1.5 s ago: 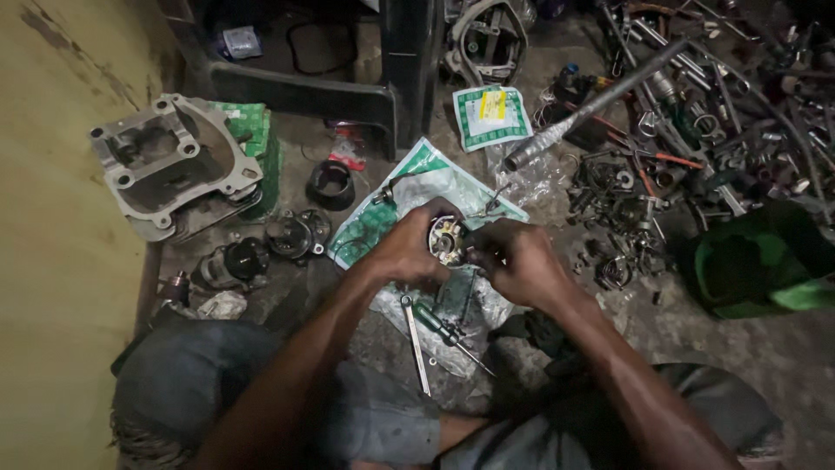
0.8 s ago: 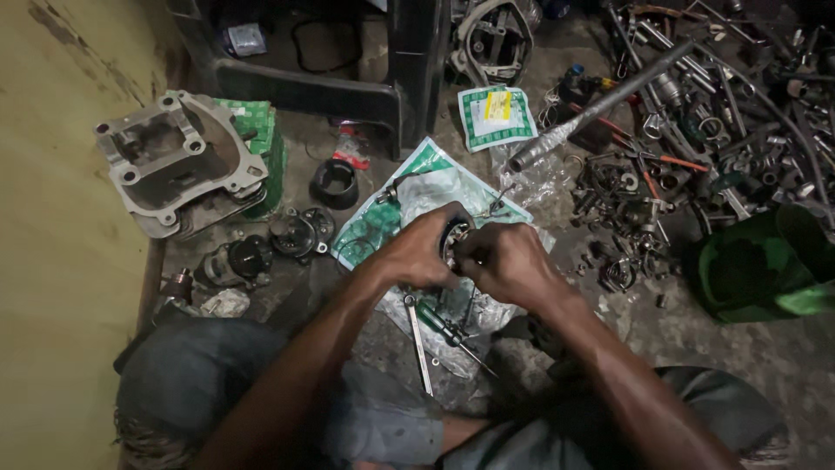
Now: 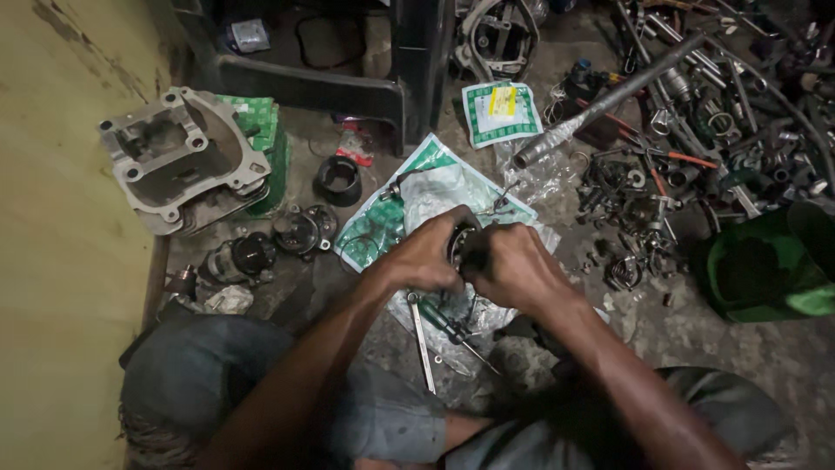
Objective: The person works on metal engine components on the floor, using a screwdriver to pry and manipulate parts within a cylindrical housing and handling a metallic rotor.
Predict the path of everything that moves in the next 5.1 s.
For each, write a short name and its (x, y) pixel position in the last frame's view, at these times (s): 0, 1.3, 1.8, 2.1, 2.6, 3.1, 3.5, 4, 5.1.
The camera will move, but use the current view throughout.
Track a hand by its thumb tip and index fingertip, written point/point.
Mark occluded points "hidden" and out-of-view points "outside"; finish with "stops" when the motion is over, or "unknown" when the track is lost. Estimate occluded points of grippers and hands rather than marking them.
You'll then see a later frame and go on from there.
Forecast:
black cylindrical brush housing: (462, 245) (462, 223) (458, 228) (457, 227) (455, 221) (463, 230) (463, 226) (466, 234) (471, 244)
left hand: (458, 292)/(473, 233) (471, 254)/(457, 195) (445, 250)/(446, 202) (454, 244)/(443, 196) (459, 239)/(441, 190) (449, 256)/(447, 211) (452, 254)/(449, 204) (450, 264)/(455, 210) (454, 271)/(464, 220)
right hand: (484, 274)/(471, 264) (475, 258)/(477, 231) (473, 253)/(471, 235) (472, 247)/(470, 236) (489, 235)/(481, 224) (488, 249)/(471, 238) (474, 236)/(472, 228) (477, 243)/(471, 232) (486, 253)/(478, 251)

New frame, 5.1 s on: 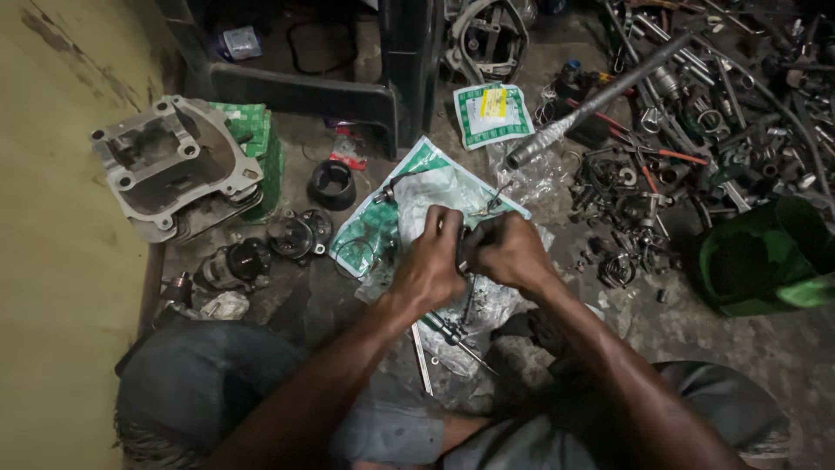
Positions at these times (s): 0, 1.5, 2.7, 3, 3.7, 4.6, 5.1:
black cylindrical brush housing: (465, 245) (458, 238) (449, 231) (453, 234) (459, 243) stops
left hand: (448, 273)/(457, 222) (451, 258)/(448, 210) (438, 245)/(435, 203) (450, 260)/(443, 192) (443, 271)/(462, 217) (441, 271)/(456, 215) (441, 275)/(454, 221)
right hand: (480, 254)/(472, 252) (474, 250)/(462, 242) (466, 256)/(455, 243) (473, 256)/(468, 240) (468, 250)/(468, 243) (472, 262)/(464, 248) (463, 265)/(466, 257)

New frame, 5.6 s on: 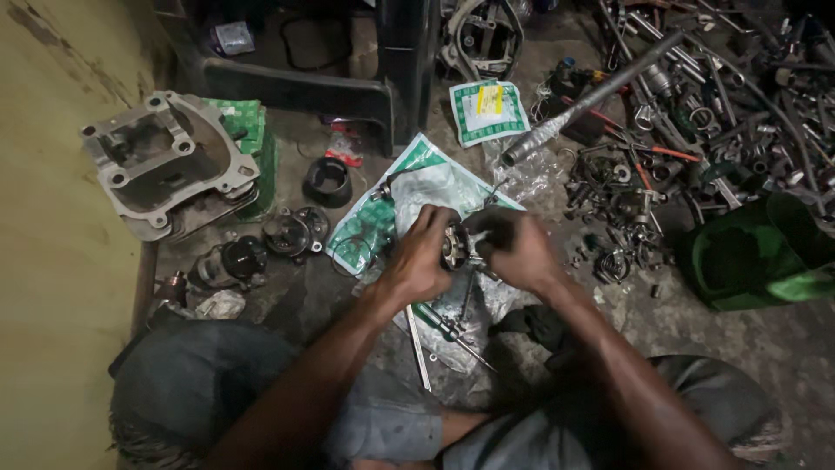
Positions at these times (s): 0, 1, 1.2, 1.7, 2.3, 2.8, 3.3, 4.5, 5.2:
left hand: (441, 266)/(452, 213) (445, 266)/(445, 206) (438, 263)/(446, 220) (437, 277)/(455, 225) (440, 264)/(453, 224) (449, 278)/(455, 229) (453, 262)/(454, 225) (453, 269)/(454, 229) (470, 270)/(455, 210)
right hand: (479, 246)/(465, 227) (476, 233)/(473, 222) (466, 248)/(463, 245) (466, 254)/(461, 252) (460, 262)/(456, 252) (470, 265)/(461, 256) (467, 262)/(459, 254) (464, 263)/(466, 253) (467, 277)/(451, 245)

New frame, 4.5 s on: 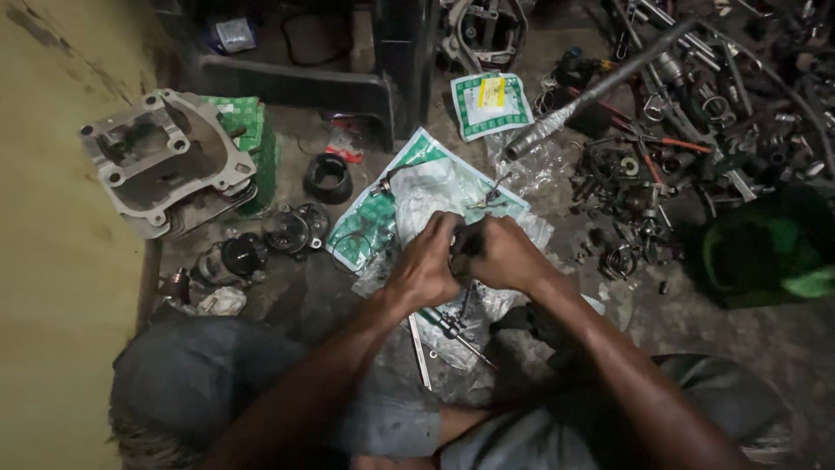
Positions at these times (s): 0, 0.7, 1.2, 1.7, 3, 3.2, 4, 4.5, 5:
black cylindrical brush housing: (459, 249) (452, 239) (458, 236) (457, 233) (459, 232) (451, 226) (441, 210) (428, 204) (440, 227)
green-handled screwdriver: (449, 328) (449, 328) (449, 328) (449, 328) (449, 328) (449, 328) (449, 328) (440, 316) (531, 199)
left hand: (455, 268)/(455, 228) (472, 269)/(456, 209) (477, 273)/(457, 224) (460, 274)/(457, 235) (452, 264)/(456, 231) (460, 265)/(457, 223) (465, 245)/(440, 216) (438, 226)/(427, 205) (440, 263)/(432, 224)
right hand: (466, 262)/(468, 251) (469, 277)/(453, 244) (473, 276)/(460, 244) (459, 276)/(464, 242) (459, 268)/(463, 246) (462, 267)/(459, 229) (465, 225)/(471, 208) (461, 328)/(465, 312) (535, 203)/(528, 189)

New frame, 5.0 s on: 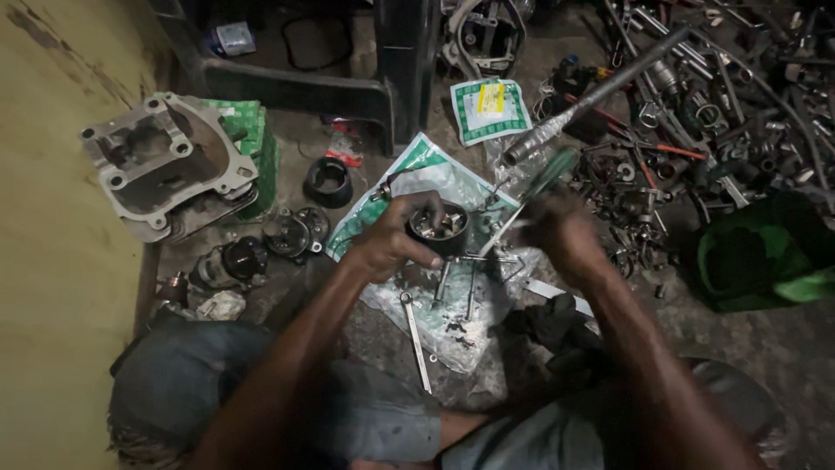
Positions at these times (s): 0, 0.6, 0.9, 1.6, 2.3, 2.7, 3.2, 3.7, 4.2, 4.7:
black cylindrical brush housing: (438, 227) (443, 231) (444, 229) (442, 227) (439, 212) (438, 210) (440, 226) (442, 230) (442, 237) (430, 225)
green-handled screwdriver: (528, 200) (520, 196) (520, 201) (515, 231) (557, 191) (517, 190) (491, 224) (469, 232) (467, 239) (499, 229)
left hand: (438, 263)/(430, 224) (441, 264)/(440, 227) (441, 261)/(437, 229) (441, 262)/(435, 233) (469, 243)/(439, 215) (462, 241)/(436, 208) (438, 252)/(450, 187) (449, 256)/(454, 216) (437, 263)/(449, 214) (453, 256)/(444, 177)
right hand: (532, 204)/(525, 191) (495, 204)/(509, 193) (493, 204)/(517, 187) (468, 236)/(481, 232) (521, 201)/(524, 188) (504, 206)/(505, 188) (475, 240)/(490, 217) (453, 257)/(489, 239) (454, 262)/(485, 231) (495, 239)/(508, 233)

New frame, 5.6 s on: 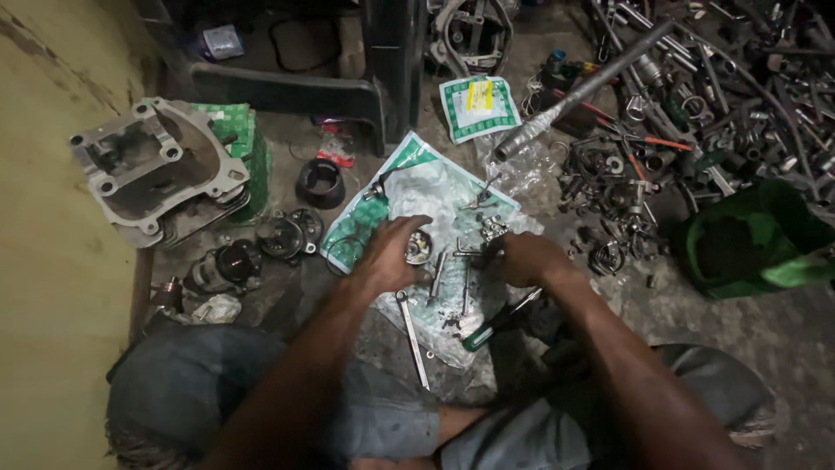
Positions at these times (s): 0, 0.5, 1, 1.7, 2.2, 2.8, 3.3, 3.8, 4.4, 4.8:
metal rotor with copper end: (376, 188) (387, 183) (397, 179) (436, 217) (450, 237) (443, 236) (375, 191) (285, 188) (327, 200) (354, 200)
dark rag: (551, 321) (551, 321) (555, 295) (570, 187) (496, 220) (479, 245) (583, 304) stops
left hand: (429, 278)/(429, 217) (383, 190)/(384, 160) (401, 198)/(392, 169) (434, 243)/(440, 209) (447, 261)/(454, 204) (427, 257)/(447, 197) (375, 201)/(366, 166) (271, 154)/(278, 160) (313, 154)/(322, 159) (346, 155)/(348, 160)
right hand: (488, 274)/(484, 262) (487, 271)/(506, 261) (538, 270)/(553, 263) (550, 198)/(553, 161) (480, 221)/(480, 207) (472, 227)/(473, 214) (466, 271)/(462, 251) (297, 315)/(292, 302) (290, 306)/(295, 299) (444, 236)/(440, 221)

